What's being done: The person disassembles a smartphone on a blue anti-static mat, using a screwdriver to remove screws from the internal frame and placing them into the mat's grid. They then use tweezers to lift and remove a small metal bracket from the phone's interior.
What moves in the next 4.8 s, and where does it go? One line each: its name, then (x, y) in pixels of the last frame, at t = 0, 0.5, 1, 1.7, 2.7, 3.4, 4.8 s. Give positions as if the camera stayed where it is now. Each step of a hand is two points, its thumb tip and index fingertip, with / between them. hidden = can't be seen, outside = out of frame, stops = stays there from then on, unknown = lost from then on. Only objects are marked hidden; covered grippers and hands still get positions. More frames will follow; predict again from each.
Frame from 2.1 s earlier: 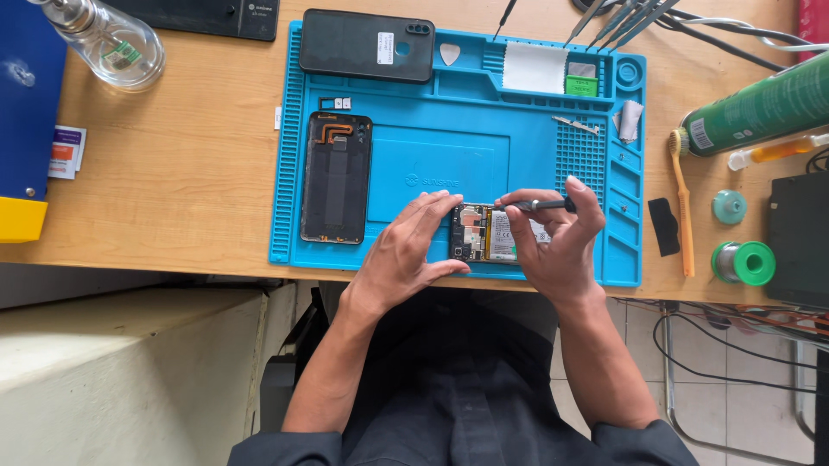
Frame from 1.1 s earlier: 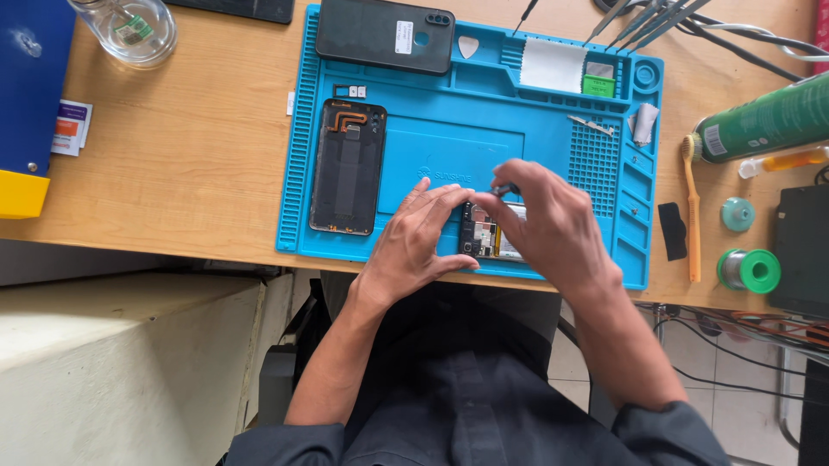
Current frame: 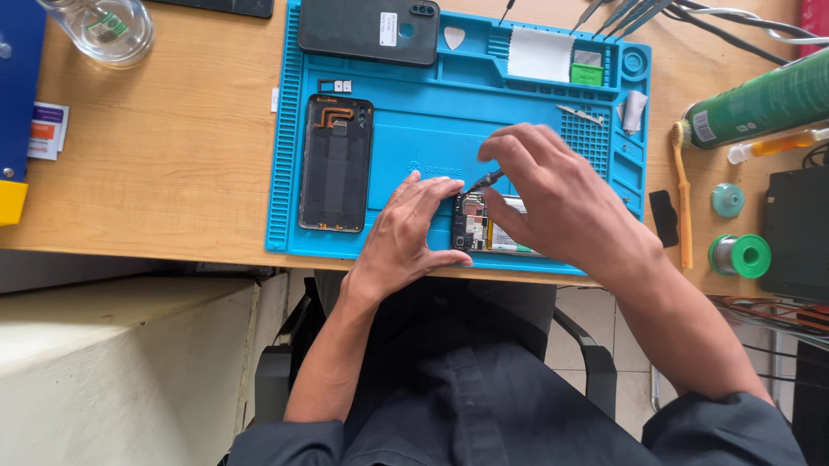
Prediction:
precision screwdriver with black cap: (490, 179) (493, 177) (495, 180) (517, 184) (490, 176) (487, 175) (491, 180)
left hand: (476, 265)/(461, 184) (475, 258)/(457, 178) (453, 210)/(457, 184) (451, 201)/(450, 196) (426, 193)/(444, 178) (429, 195)/(446, 183) (433, 200)/(446, 183)
right hand: (485, 193)/(488, 158) (478, 194)/(491, 151) (481, 205)/(494, 163) (499, 189)/(519, 173) (477, 179)/(488, 161) (471, 196)/(489, 154) (479, 191)/(491, 174)

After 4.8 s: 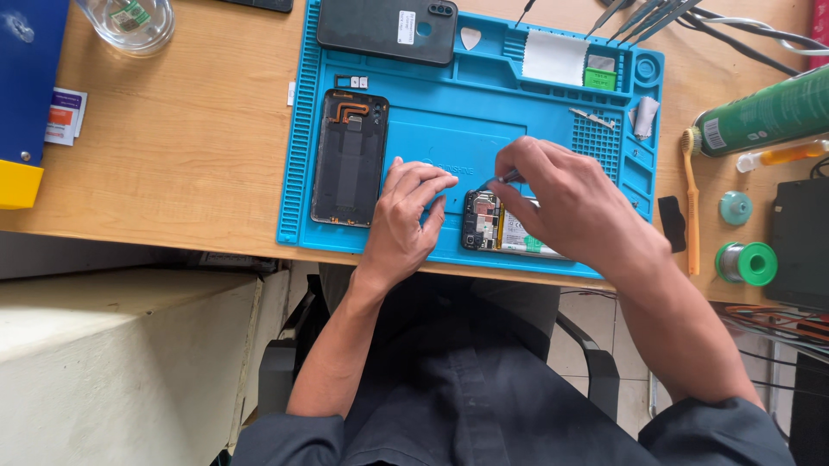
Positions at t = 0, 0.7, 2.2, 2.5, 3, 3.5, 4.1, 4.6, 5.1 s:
precision screwdriver with black cap: (506, 179) (522, 186) hidden (494, 223) (492, 227) (493, 224) (501, 219) (523, 218) (511, 228)
left hand: (446, 198)/(459, 181) (465, 210)/(466, 193) (443, 188)/(451, 182) (443, 189)/(451, 183) (445, 190)/(452, 184) (446, 191)/(452, 184) (448, 196)/(455, 188) (474, 237)/(472, 218) (456, 198)/(453, 195)
right hand: (493, 189)/(506, 173) (504, 196)/(531, 177) (498, 248)/(477, 237) (485, 238)/(499, 210) (493, 241)/(487, 217) (498, 244)/(483, 213) (488, 237)/(504, 205) (511, 227)/(532, 214) (500, 239)/(519, 229)

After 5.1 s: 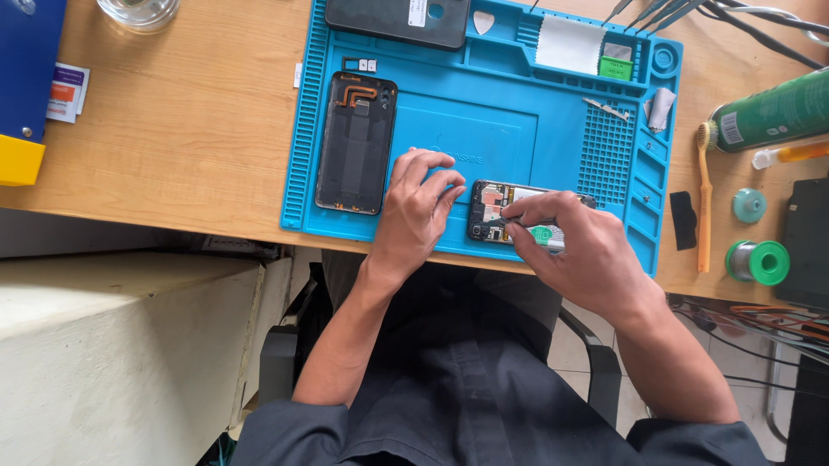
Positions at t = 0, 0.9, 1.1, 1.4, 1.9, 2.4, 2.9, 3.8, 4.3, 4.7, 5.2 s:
precision screwdriver with black cap: (521, 219) (497, 224) (500, 218) (507, 231) (511, 213) (512, 213) (511, 213) (527, 217) (529, 232) (525, 233) (505, 238)
left hand: (464, 188)/(462, 185) (456, 178)/(460, 172) (456, 178)/(461, 173) (455, 179)/(457, 174) (458, 182)/(458, 177) (460, 184)/(460, 179) (462, 187)/(462, 180) (478, 228)/(484, 208) (469, 195)/(467, 195) (467, 182)/(469, 180) (459, 182)/(468, 179)
right hand: (509, 230)/(529, 220) (483, 226)/(496, 216) (500, 227)/(504, 209) (497, 237)/(496, 228) (491, 223)/(509, 206) (495, 226)/(509, 202) (493, 226)/(506, 206) (510, 224)/(525, 211) (512, 240)/(530, 232) (507, 234)/(523, 233) (495, 246)/(507, 245)

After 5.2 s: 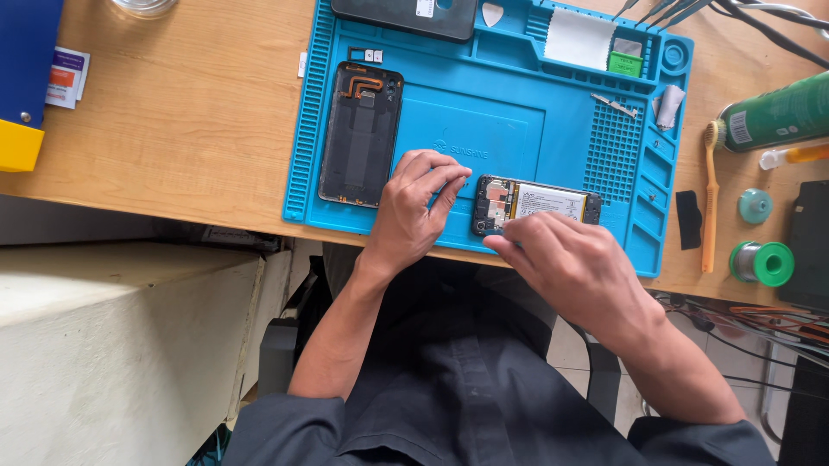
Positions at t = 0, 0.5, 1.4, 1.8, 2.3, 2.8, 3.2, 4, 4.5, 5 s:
left hand: (464, 177)/(472, 174) (461, 177)/(470, 175) (463, 180)/(468, 174) (463, 180)/(470, 174) (464, 180)/(471, 174) (465, 180)/(472, 175) (467, 181)/(474, 175) (466, 184)/(473, 178) (468, 193)/(476, 183) (457, 211)/(484, 195)
right hand: (499, 242)/(512, 242) (494, 238)/(505, 240) (493, 239)/(512, 225) (494, 245)/(493, 243) (493, 232)/(525, 233) (487, 231)/(510, 209) (503, 235)/(489, 214) (513, 236)/(504, 225) (501, 240)/(500, 214) (503, 237)/(502, 213)

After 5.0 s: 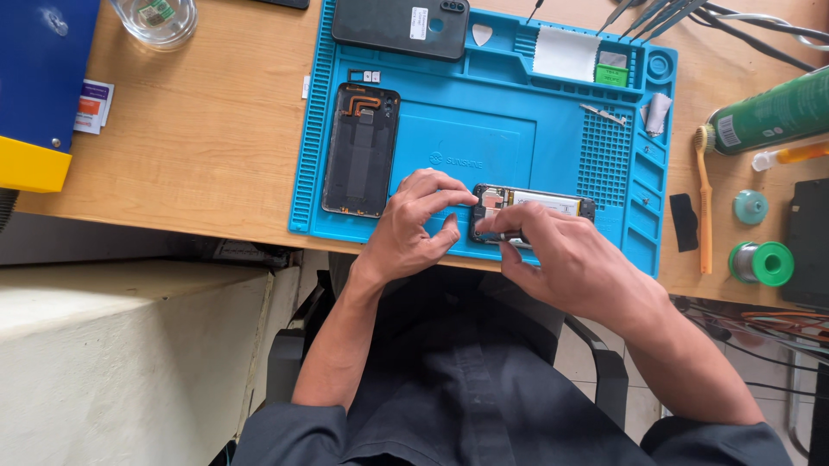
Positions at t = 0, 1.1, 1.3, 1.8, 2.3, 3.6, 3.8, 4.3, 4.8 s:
precision screwdriver with black cap: (509, 236) (543, 240) (535, 239) (518, 239) hidden hidden (511, 234) (518, 229) (519, 231)
left hand: (453, 219)/(478, 203) (458, 184)/(457, 187) (458, 186)/(455, 187) (456, 183)/(457, 183) (453, 183)/(457, 184) (458, 187)/(458, 184) (458, 188)/(458, 185) (460, 191)/(461, 187) (464, 195)/(464, 189)
right hand: (495, 242)/(492, 219) (534, 248)/(556, 235) (526, 246)/(543, 234) (508, 243)/(515, 233) (498, 257)/(496, 257) (516, 249)/(496, 234) (506, 244)/(510, 225) (508, 238)/(517, 220) (506, 244)/(516, 222)

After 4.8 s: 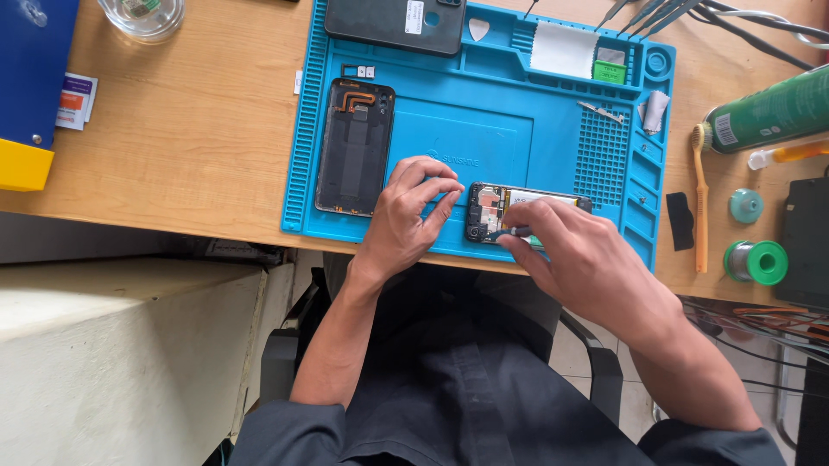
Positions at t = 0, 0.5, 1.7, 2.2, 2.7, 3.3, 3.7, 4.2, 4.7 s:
precision screwdriver with black cap: (517, 232) (530, 230) (614, 218) (525, 204) (512, 192) (536, 201) (673, 235) (725, 188) (735, 194)
left hand: (460, 194)/(461, 188) (483, 246)/(478, 219) (452, 189)/(452, 178) (430, 174)/(444, 167) (429, 170)/(443, 167) (433, 174)/(445, 169) (489, 193)/(480, 173) (613, 160)/(623, 138) (632, 154)/(647, 144)
right hand: (503, 245)/(514, 222) (517, 238)/(530, 221) (608, 214)/(646, 220) (506, 202)/(535, 199) (499, 192)/(523, 187) (526, 202)/(559, 198) (667, 231)/(710, 246) (722, 189)/(757, 198) (735, 196)/(769, 207)

